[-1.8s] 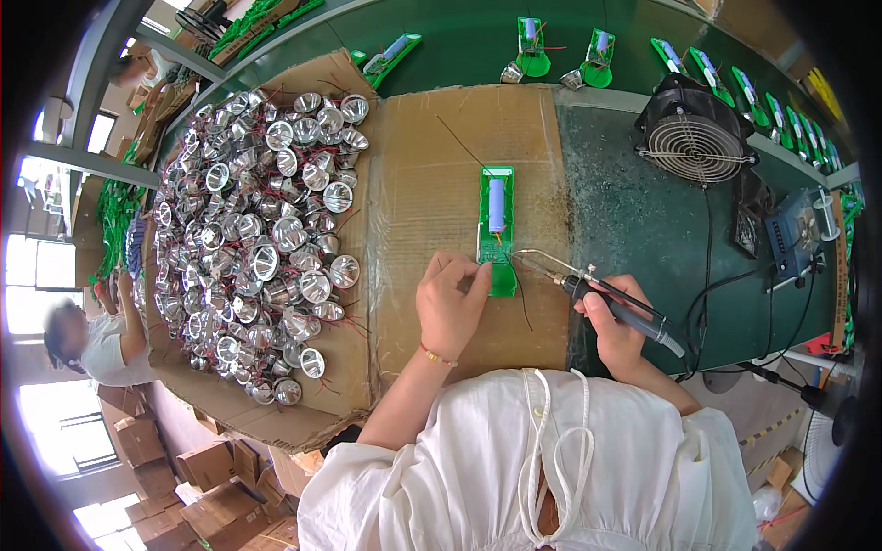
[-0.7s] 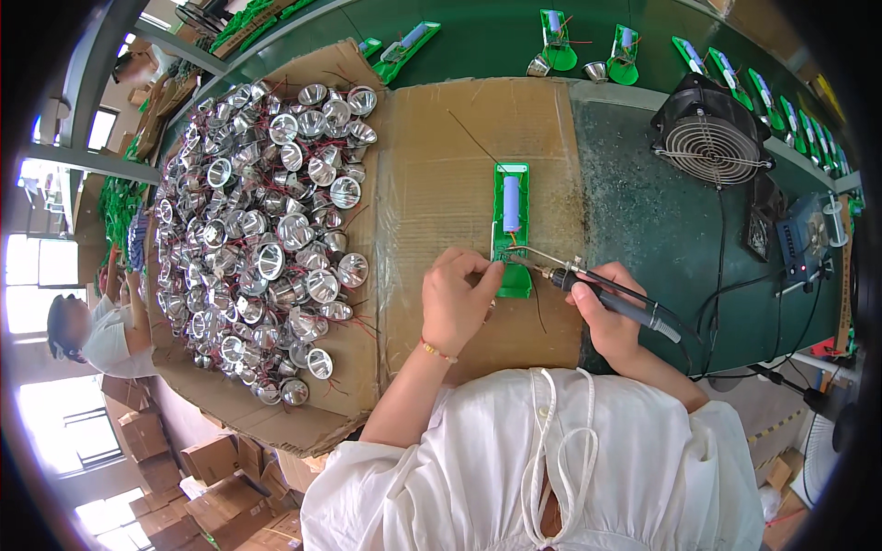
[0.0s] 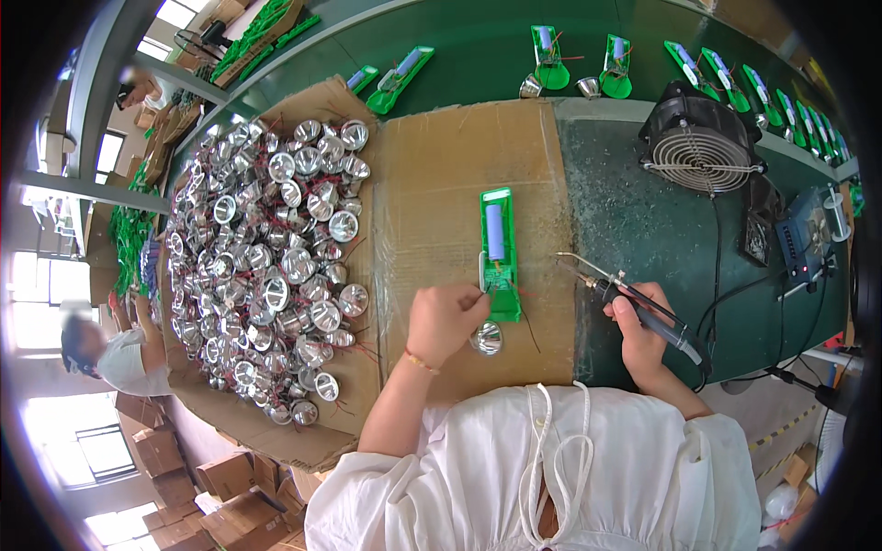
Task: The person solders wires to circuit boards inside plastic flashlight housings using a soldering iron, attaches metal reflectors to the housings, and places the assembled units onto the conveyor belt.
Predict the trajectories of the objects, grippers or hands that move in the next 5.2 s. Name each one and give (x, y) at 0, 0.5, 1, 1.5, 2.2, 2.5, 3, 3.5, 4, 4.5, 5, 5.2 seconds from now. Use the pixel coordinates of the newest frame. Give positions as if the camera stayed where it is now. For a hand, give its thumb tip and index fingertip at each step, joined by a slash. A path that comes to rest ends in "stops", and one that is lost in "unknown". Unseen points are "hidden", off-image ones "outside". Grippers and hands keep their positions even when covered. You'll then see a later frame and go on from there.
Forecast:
soldering iron with solder feed tube: (634, 307) (627, 308) (633, 296) (641, 308) (587, 316) (586, 308) (586, 311) (614, 319) (610, 324) (585, 318) (613, 318) (617, 316)
green flashlight housing with battery: (499, 256) (509, 62) stops
green flashlight housing with battery: (400, 79) (412, 72) (480, 226) (488, 257) stops
silver reflector with wires: (485, 337) (489, 97) stops
left hand: (482, 288)/(478, 290) (399, 96)/(388, 95) (497, 274)/(478, 287) (359, 251)/(355, 252) (480, 290)/(472, 296) (481, 288)/(475, 294) (479, 288)/(473, 294) (477, 286)/(469, 293) (484, 309)/(480, 306) (482, 291)/(476, 290) stops
right hand: (617, 298)/(621, 292) (603, 301)/(613, 296) (617, 288)/(620, 283) (615, 297)/(621, 291) (558, 311)/(568, 304) (559, 299)/(565, 295) (558, 299)/(564, 297) (588, 307)/(592, 301) (586, 314)/(591, 308) (561, 310)/(570, 307) (586, 308)/(592, 301) (591, 305)/(596, 298)

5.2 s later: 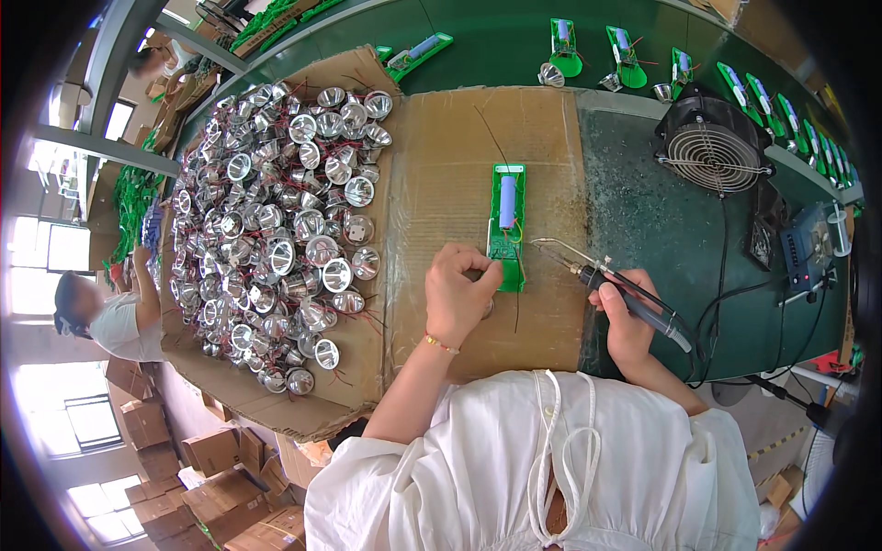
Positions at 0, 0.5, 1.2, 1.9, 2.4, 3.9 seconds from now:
soldering iron with solder feed tube: (628, 298) (647, 297) (640, 290) (649, 285) (656, 294) (654, 307)
green flashlight housing with battery: (507, 227) (521, 183) (546, 42) stops
green flashlight housing with battery: (416, 56) (416, 56) (438, 44) (517, 239) stops
silver reflector with wires: (487, 307) (522, 250) (512, 67) stops
left hand: (494, 265)/(488, 264) (496, 219)/(490, 227) (432, 72)/(417, 50) (390, 330)/(321, 332) (360, 235)/(316, 234) (494, 220)/(498, 217)
right hand: (603, 285)/(609, 279) (627, 282)/(633, 279) (615, 279)/(622, 275) (622, 270)/(626, 270) (628, 273)/(631, 271) (635, 289)/(637, 285)

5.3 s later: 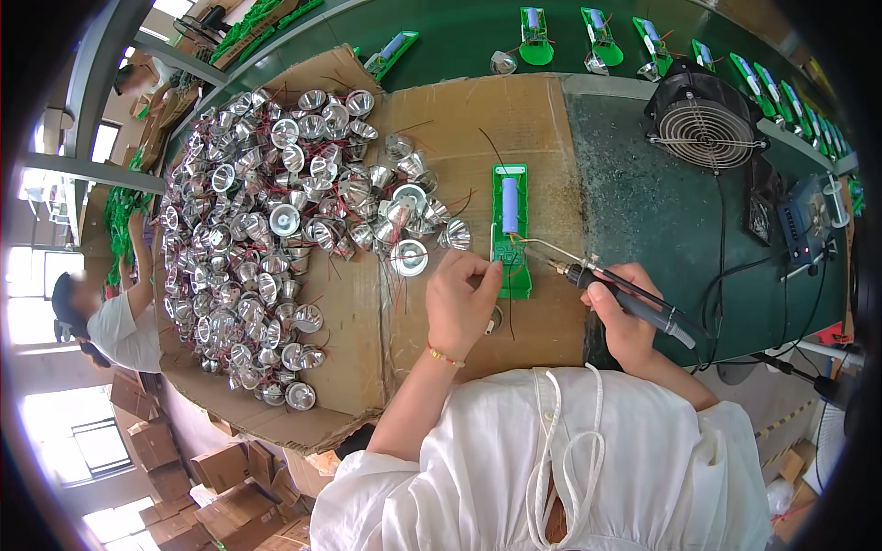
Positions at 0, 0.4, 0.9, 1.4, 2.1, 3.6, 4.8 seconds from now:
soldering iron with solder feed tube: (617, 295) (612, 302) (610, 304) (629, 300) (658, 286) (666, 277) (615, 284)
green flashlight housing with battery: (510, 231) (510, 231) (510, 231) (510, 231) (496, 90) (520, 23) (520, 23)
silver reflector with wires: (492, 320) (496, 321) (497, 320) (498, 322) (519, 148) (500, 59) (500, 59)
left hand: (496, 262)/(489, 269) (500, 266)/(493, 269) (506, 271)/(498, 272) (507, 270)/(498, 270) (480, 121)/(474, 129) (444, 192)/(442, 195) (490, 247)/(485, 245)
right hand: (592, 284)/(600, 278) (588, 293)/(595, 285) (586, 295)/(595, 290) (608, 288)/(613, 283) (634, 269)/(639, 267) (643, 261)/(645, 258) (587, 277)/(596, 270)

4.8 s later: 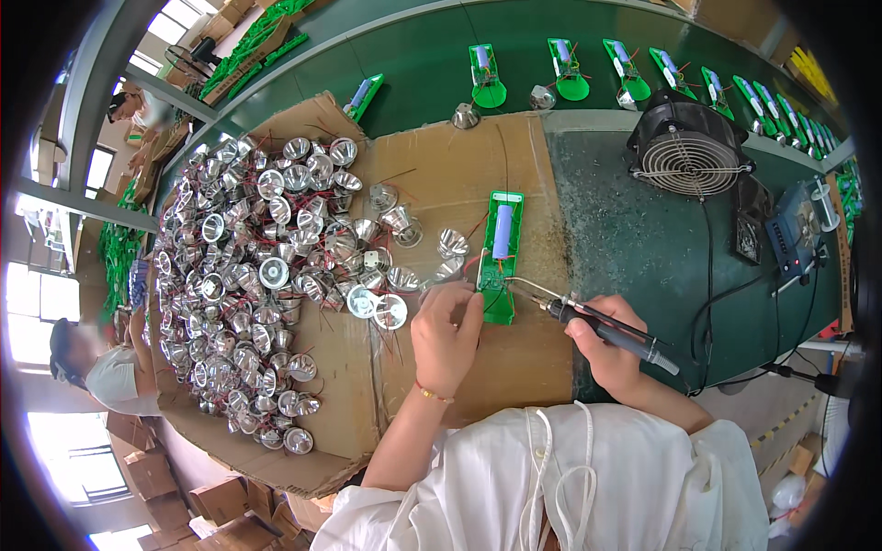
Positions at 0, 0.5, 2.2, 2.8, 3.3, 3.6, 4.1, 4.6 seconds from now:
soldering iron with solder feed tube: (601, 325) (591, 320) (597, 326) (608, 327) (625, 329) (631, 324) (639, 317) (625, 318)
green flashlight housing with battery: (500, 258) (500, 258) (500, 258) (500, 258) (500, 258) (500, 258) (510, 238) (498, 72)
green flashlight housing with battery: (362, 98) (362, 98) (362, 98) (362, 98) (362, 98) (362, 98) (362, 98) (417, 74)
silver reflector with wires: hidden hidden (482, 346) (484, 347) (484, 342) (484, 342) (491, 321) (493, 102)
left hand: (477, 295)/(472, 293) (476, 297)/(472, 297) (480, 304)/(474, 305) (483, 303)/(476, 306) (480, 303)/(469, 302) (456, 256)/(459, 236) (499, 278)/(473, 284) (433, 74)/(408, 60)
right hand: (573, 320)/(582, 312) (563, 312)/(572, 307) (569, 320)/(579, 312) (584, 319)/(590, 312) (601, 319)/(606, 312) (608, 311)/(613, 307) (615, 303)/(619, 302) (601, 313)/(609, 308)

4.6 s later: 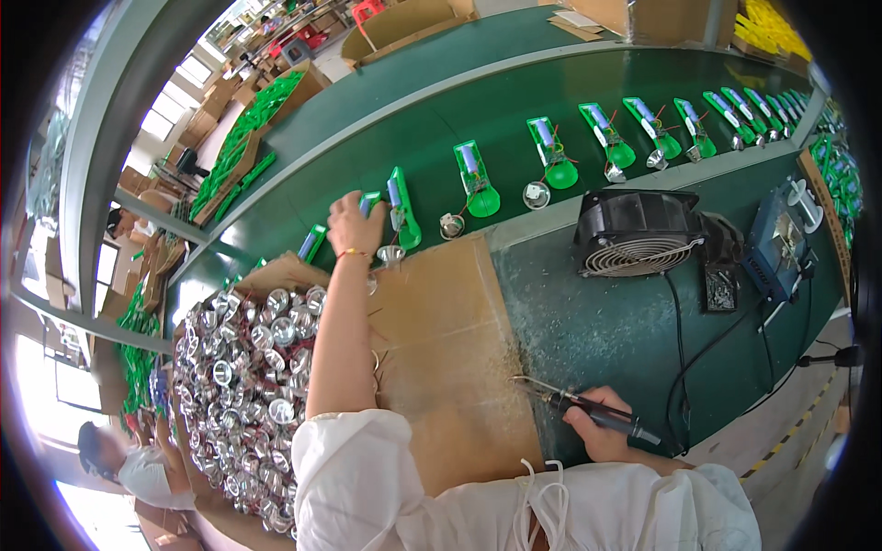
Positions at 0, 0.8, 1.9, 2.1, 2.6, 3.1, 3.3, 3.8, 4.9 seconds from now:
soldering iron with solder feed tube: (593, 409) (597, 404) (578, 404) (600, 402) (576, 464) (576, 458) (580, 451) stops
green flashlight housing with battery: (361, 218) (473, 405) stops
silver reflector with wires: hidden hidden (446, 471) (454, 481) (460, 480) (462, 484) (461, 483) (461, 483) hidden
left hand: (380, 203)/(357, 191) (424, 323)/(395, 296) (446, 429)/(442, 430) (451, 445)/(451, 444) (467, 438)/(466, 435) (470, 439)/(468, 440) (471, 436)/(469, 437) stops
right hand: (567, 410)/(576, 403) (573, 401)/(580, 394) (554, 401)/(556, 395) (571, 396)/(575, 393) (551, 458)/(558, 445) (550, 457)/(556, 446) (557, 451)/(564, 440) (545, 451)/(554, 441) (550, 444)/(559, 435)

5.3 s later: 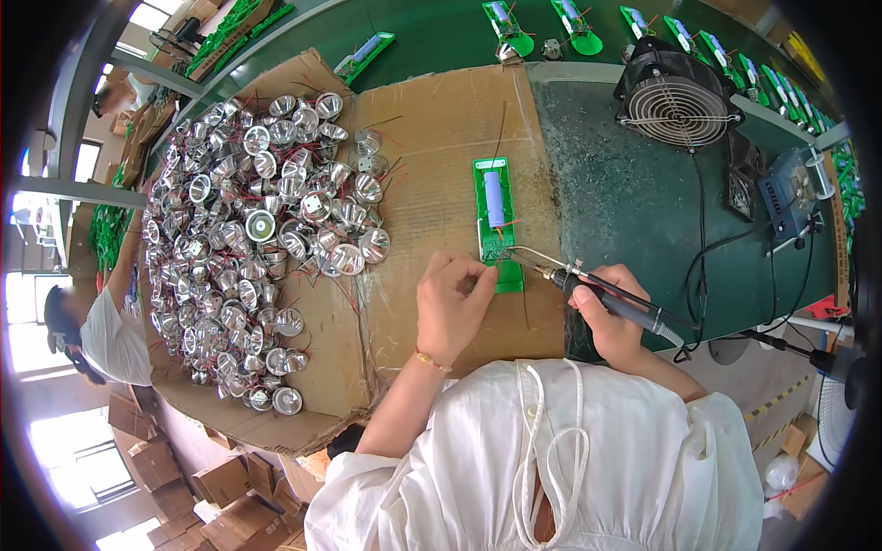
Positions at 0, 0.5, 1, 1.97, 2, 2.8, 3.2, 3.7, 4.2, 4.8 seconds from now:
soldering iron with solder feed tube: (606, 298) (602, 296) (617, 289) (622, 270) (622, 270) (643, 261) (636, 280) (594, 300) stops
green flashlight housing with battery: (498, 225) (498, 225) (501, 230) (489, 21) stops
green flashlight housing with battery: (364, 58) (364, 58) (364, 58) (392, 49) (392, 50) (494, 226) stops
silver reflector with wires: hidden hidden hidden hidden hidden hidden (415, 233) (444, 280) (448, 280) (453, 280)
left hand: (490, 268)/(484, 268) (489, 268)/(483, 271) (488, 272)/(479, 274) (384, 69)/(374, 37) (382, 73)/(376, 41) (395, 186)/(387, 179) (416, 230)/(414, 226) (475, 266)/(466, 263) stops
right hand: (578, 288)/(587, 281) (576, 288)/(585, 282) (591, 277)/(597, 273) (597, 264)/(609, 260) (597, 263)/(609, 259) (622, 241)/(623, 239) (611, 266)/(615, 260) (564, 293)/(574, 284) (563, 294)/(571, 285) (571, 289)/(580, 285)

